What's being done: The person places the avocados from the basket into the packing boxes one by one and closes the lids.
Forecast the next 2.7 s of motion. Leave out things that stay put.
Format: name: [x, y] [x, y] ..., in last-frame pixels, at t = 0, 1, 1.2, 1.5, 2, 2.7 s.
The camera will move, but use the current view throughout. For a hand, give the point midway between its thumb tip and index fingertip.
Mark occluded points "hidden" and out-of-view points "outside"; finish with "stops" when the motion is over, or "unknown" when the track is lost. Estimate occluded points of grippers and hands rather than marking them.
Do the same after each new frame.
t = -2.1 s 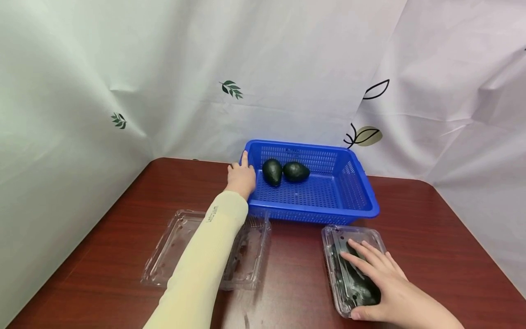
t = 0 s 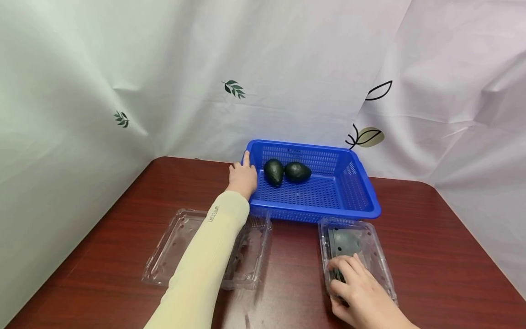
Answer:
right hand: [337, 299] [355, 146] [349, 155] [348, 168] [353, 171] [352, 175]

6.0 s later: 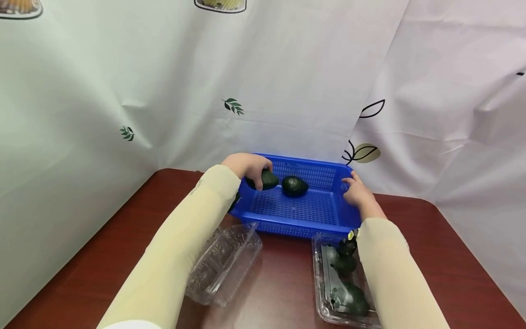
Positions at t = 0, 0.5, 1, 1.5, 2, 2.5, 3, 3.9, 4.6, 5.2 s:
dark green avocado: [264, 180] [257, 175] [256, 179] [258, 184] [256, 193] [253, 198] [236, 218] [232, 237] [249, 253] [257, 251]
clear plastic clamshell box: [212, 262] [212, 262] [212, 262] [212, 262] [212, 262] [212, 262] [212, 262] [212, 262] [221, 270] [228, 263]
left hand: [263, 182] [255, 177] [254, 183] [254, 189] [250, 198] [246, 202] [226, 224] [225, 247] [240, 261] [253, 255]

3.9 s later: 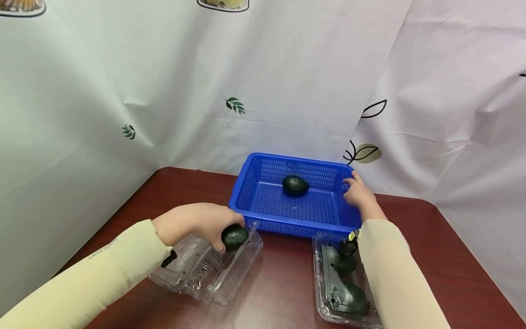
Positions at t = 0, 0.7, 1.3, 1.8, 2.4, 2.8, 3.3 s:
dark green avocado: [233, 237] [249, 252] [258, 250] [259, 250] [259, 254] [256, 255] [258, 268]
clear plastic clamshell box: [209, 262] [222, 269] [229, 262] stops
left hand: [226, 246] [241, 260] [254, 254] [255, 253] [253, 257] [256, 254] [281, 203]

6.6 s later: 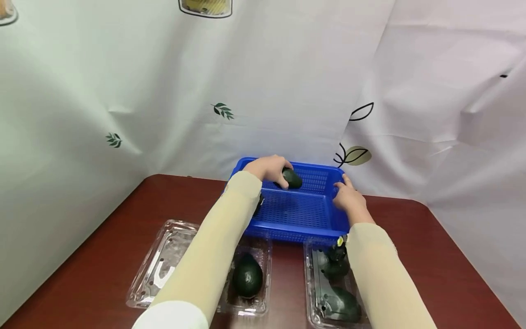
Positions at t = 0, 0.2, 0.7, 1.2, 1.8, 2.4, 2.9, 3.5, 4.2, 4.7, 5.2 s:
dark green avocado: [289, 178] [287, 176] [271, 177] [264, 181] [261, 198] [250, 232] [234, 260] stops
left hand: [287, 179] [285, 176] [269, 178] [263, 182] [261, 197] [252, 233] [238, 259] [241, 254] [244, 256] [242, 255] [240, 252]

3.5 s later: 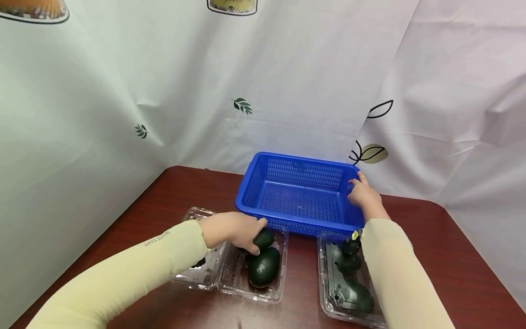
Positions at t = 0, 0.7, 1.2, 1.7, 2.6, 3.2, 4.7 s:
dark green avocado: [260, 240] [260, 242] [260, 242] [259, 242] [254, 249] stops
clear plastic clamshell box: [234, 259] [234, 259] [234, 259] [234, 259] [234, 259] [230, 259] [254, 279]
left hand: [258, 244] [260, 246] [259, 245] [257, 241] [184, 225] [165, 259] [265, 312]

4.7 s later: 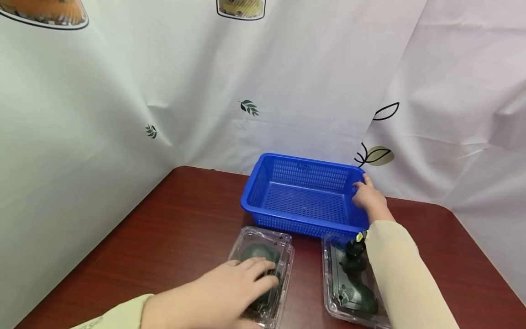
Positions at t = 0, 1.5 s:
clear plastic clamshell box: [259, 276] [257, 258]
left hand: [270, 308] [275, 289]

